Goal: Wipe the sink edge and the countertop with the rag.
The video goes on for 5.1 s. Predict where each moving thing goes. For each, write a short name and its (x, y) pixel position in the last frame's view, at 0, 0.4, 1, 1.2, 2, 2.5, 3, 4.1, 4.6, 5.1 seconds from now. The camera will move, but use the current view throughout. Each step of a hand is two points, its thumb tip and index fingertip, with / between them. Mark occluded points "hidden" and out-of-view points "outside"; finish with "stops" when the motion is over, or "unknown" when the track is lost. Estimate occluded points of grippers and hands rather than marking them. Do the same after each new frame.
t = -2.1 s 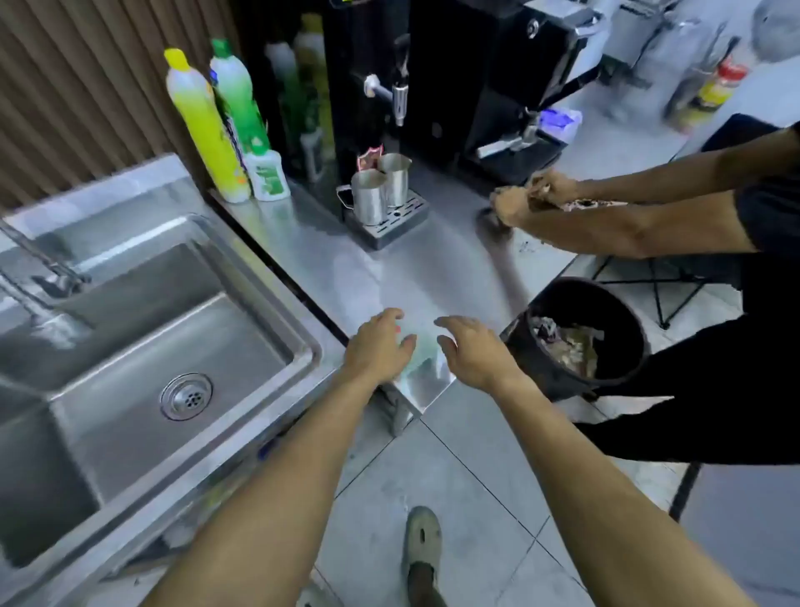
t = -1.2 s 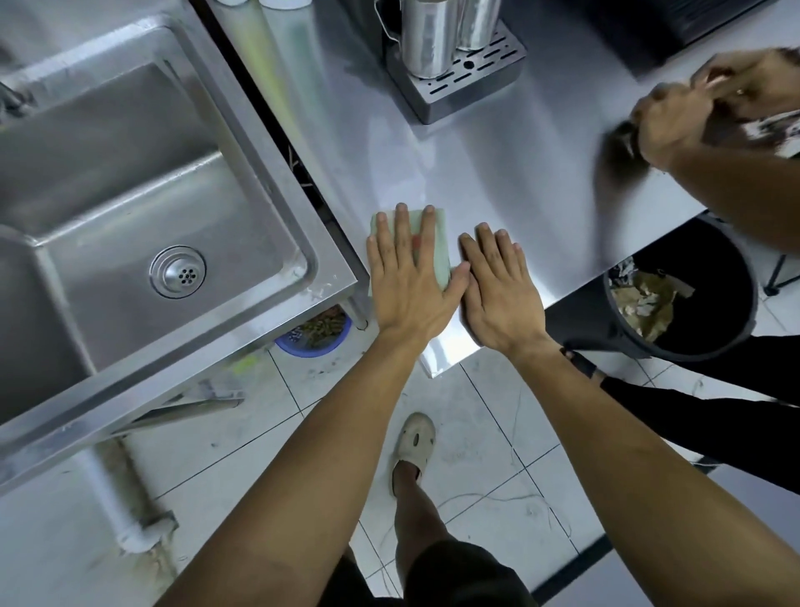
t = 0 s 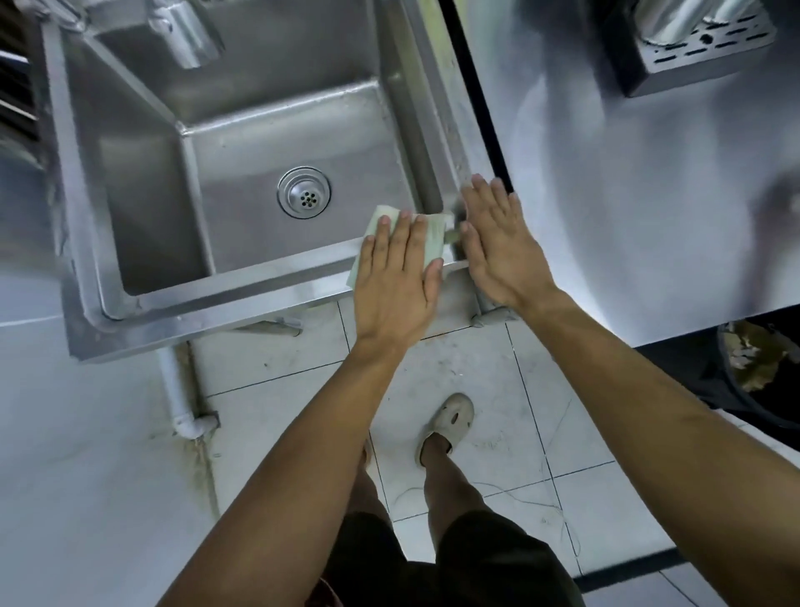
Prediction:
light green rag with a red dot: (399, 247) (398, 239) (310, 266) (185, 298) (135, 315) (84, 300) (63, 209) (55, 120) (49, 128) (45, 129)
left hand: (431, 259)/(414, 221) (436, 244)/(422, 211) (343, 284)/(333, 245) (211, 314)/(198, 278) (164, 337)/(164, 296) (111, 314)/(100, 273) (92, 222)/(81, 188) (84, 134)/(71, 102) (79, 147)/(73, 113) (79, 144)/(67, 108)
right hand: (470, 224)/(473, 183) (449, 230)/(450, 193) (390, 244)/(399, 210) (389, 243)/(398, 215) (212, 268)/(221, 247) (189, 278)/(204, 254) (166, 298)/(181, 268) (73, 279)/(83, 232) (68, 269)/(91, 224) (66, 260)/(91, 217)

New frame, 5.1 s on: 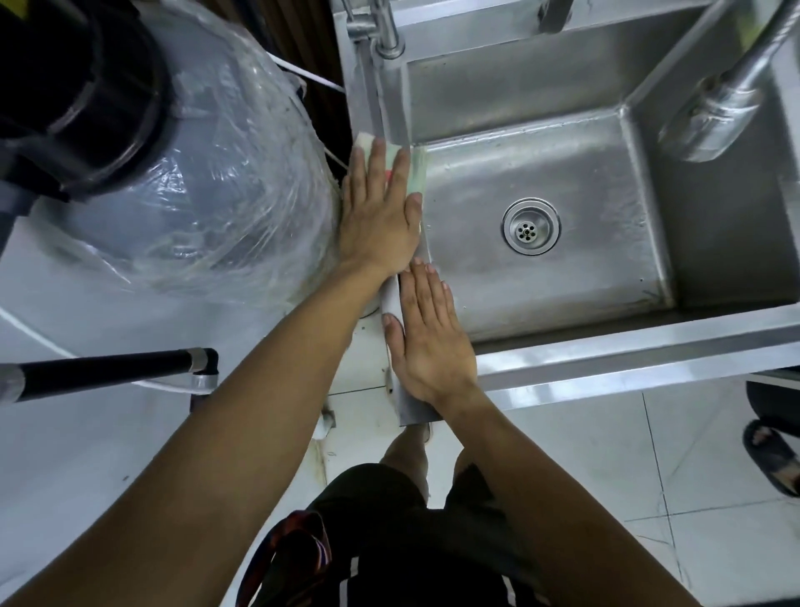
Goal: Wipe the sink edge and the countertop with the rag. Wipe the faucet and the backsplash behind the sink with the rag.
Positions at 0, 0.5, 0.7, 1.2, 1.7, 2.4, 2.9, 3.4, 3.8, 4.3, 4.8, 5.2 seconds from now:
light green rag with a red dot: (388, 175) (385, 170) (378, 176) (378, 107) (381, 79) (377, 84) (377, 74) outside outside outside outside outside
left hand: (413, 192)/(397, 149) (419, 269)/(405, 223) (425, 287)/(408, 245) (429, 288)/(409, 246) (427, 244)/(405, 201) (414, 212)/(398, 171) (413, 209)/(394, 169) (416, 210)/(399, 168) (409, 159)/(391, 119) stops
right hand: (394, 316)/(413, 269) (476, 227)/(465, 201) (381, 189)/(355, 162) (358, 89)/(371, 48) (357, 101)/(344, 65) (358, 114)/(342, 71) (359, 105)/(344, 67) outside outside outside outside outside

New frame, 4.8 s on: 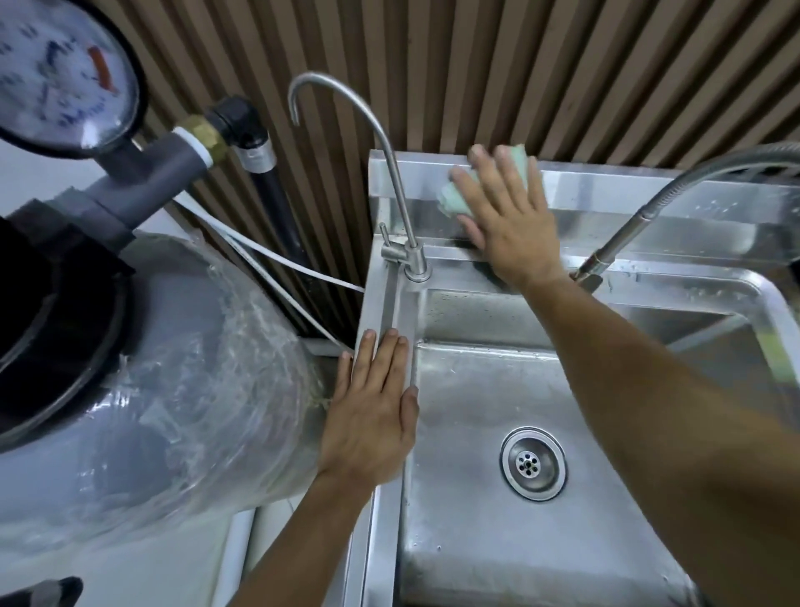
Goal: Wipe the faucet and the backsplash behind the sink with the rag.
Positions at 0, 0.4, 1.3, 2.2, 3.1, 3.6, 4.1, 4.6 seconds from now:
light green rag with a red dot: (485, 185) (436, 179) (400, 193) (417, 179) (415, 198) (501, 207) (560, 188) (460, 247)
left hand: (408, 385)/(399, 335) (408, 384)/(401, 335) (408, 384)/(399, 337) (409, 387)/(405, 339) (413, 343)/(408, 299) stops
right hand: (458, 211)/(458, 164) (401, 200)/(391, 158) (421, 204)/(380, 190) (405, 199)/(393, 158) (402, 223)/(369, 199) (467, 200)/(493, 162) (542, 174)/(586, 163) (437, 263)/(449, 231)

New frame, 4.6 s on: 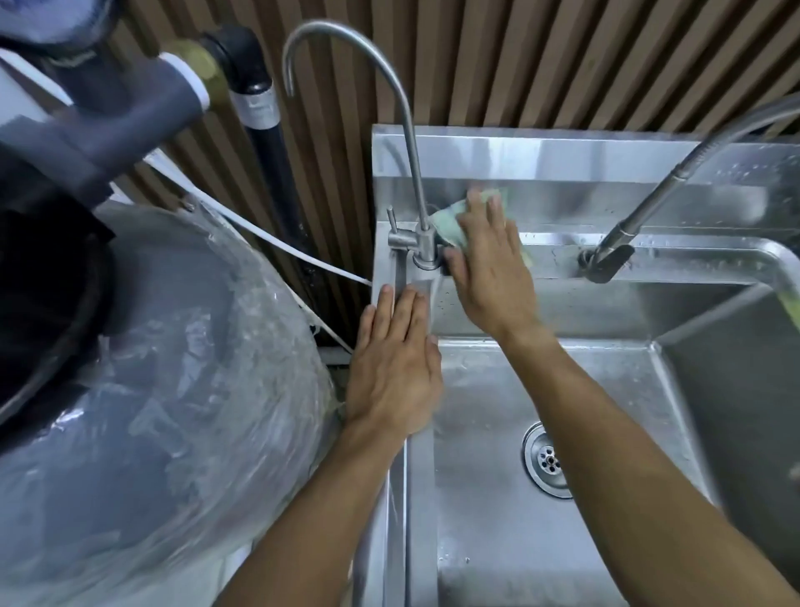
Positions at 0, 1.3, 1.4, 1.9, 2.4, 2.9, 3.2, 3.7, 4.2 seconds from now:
light green rag with a red dot: (475, 225) (497, 256) (486, 254) (461, 213) (454, 213) (455, 223) stops
right hand: (451, 244)/(461, 210) (464, 254)/(475, 226) (448, 265)/(453, 236) (463, 203)/(457, 209) (466, 241)/(459, 191) (459, 248)/(439, 211) (460, 249)/(439, 214) (457, 242)/(430, 216) (471, 240)/(439, 217)

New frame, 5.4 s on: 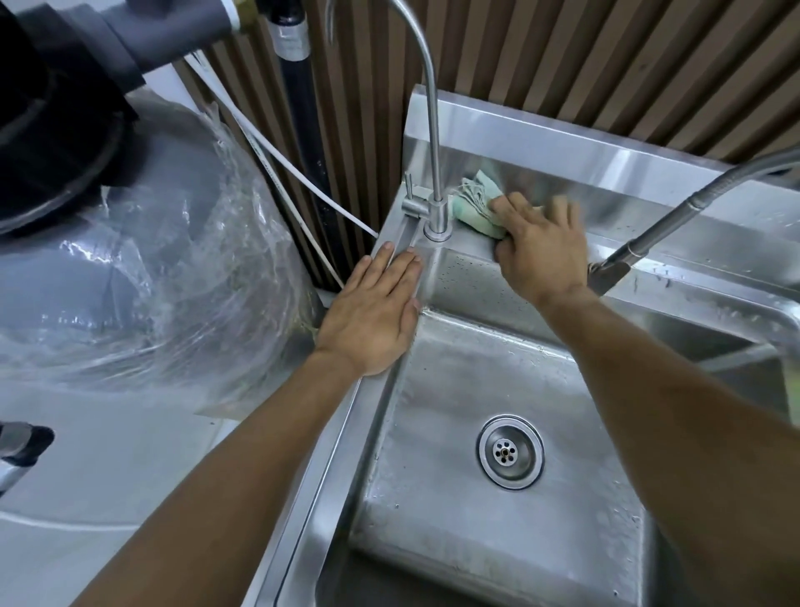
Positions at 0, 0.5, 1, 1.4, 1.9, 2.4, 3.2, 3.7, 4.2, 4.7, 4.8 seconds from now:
light green rag with a red dot: (481, 208) (471, 209) (482, 228) (514, 232) (534, 228) (501, 221) (482, 217) (660, 149) (595, 220) (532, 236) (507, 240)
left hand: (414, 294)/(415, 252) (414, 294)/(416, 253) (413, 292)/(414, 251) (413, 293)/(415, 252) (421, 277)/(420, 246) (420, 273)/(423, 233) stops
right hand: (514, 238)/(500, 207) (471, 238)/(497, 206) (478, 251)/(492, 214) (507, 251)/(530, 225) (508, 238)/(541, 218) (476, 236)/(504, 210) (466, 236)/(482, 204) (623, 169)/(676, 137) (573, 234)/(620, 222) (514, 255)/(537, 222) (489, 264)/(503, 227)

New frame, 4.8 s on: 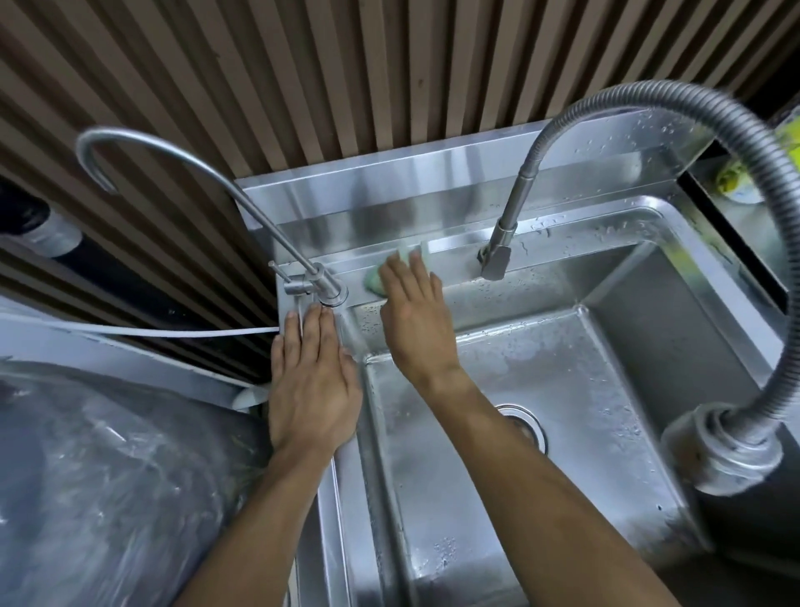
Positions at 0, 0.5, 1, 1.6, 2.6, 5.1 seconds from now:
light green rag with a red dot: (398, 272) (554, 166) (554, 130) (588, 119) (673, 102) hidden
left hand: (339, 351)/(322, 309) (431, 240)/(451, 180) (464, 182)/(478, 133) (460, 187)/(481, 144) (530, 151)/(575, 111) unknown
right hand: (395, 302)/(388, 261) (559, 196)/(556, 152) (520, 173)/(522, 127) (560, 141)/(557, 112) (650, 120)/(683, 90) unknown

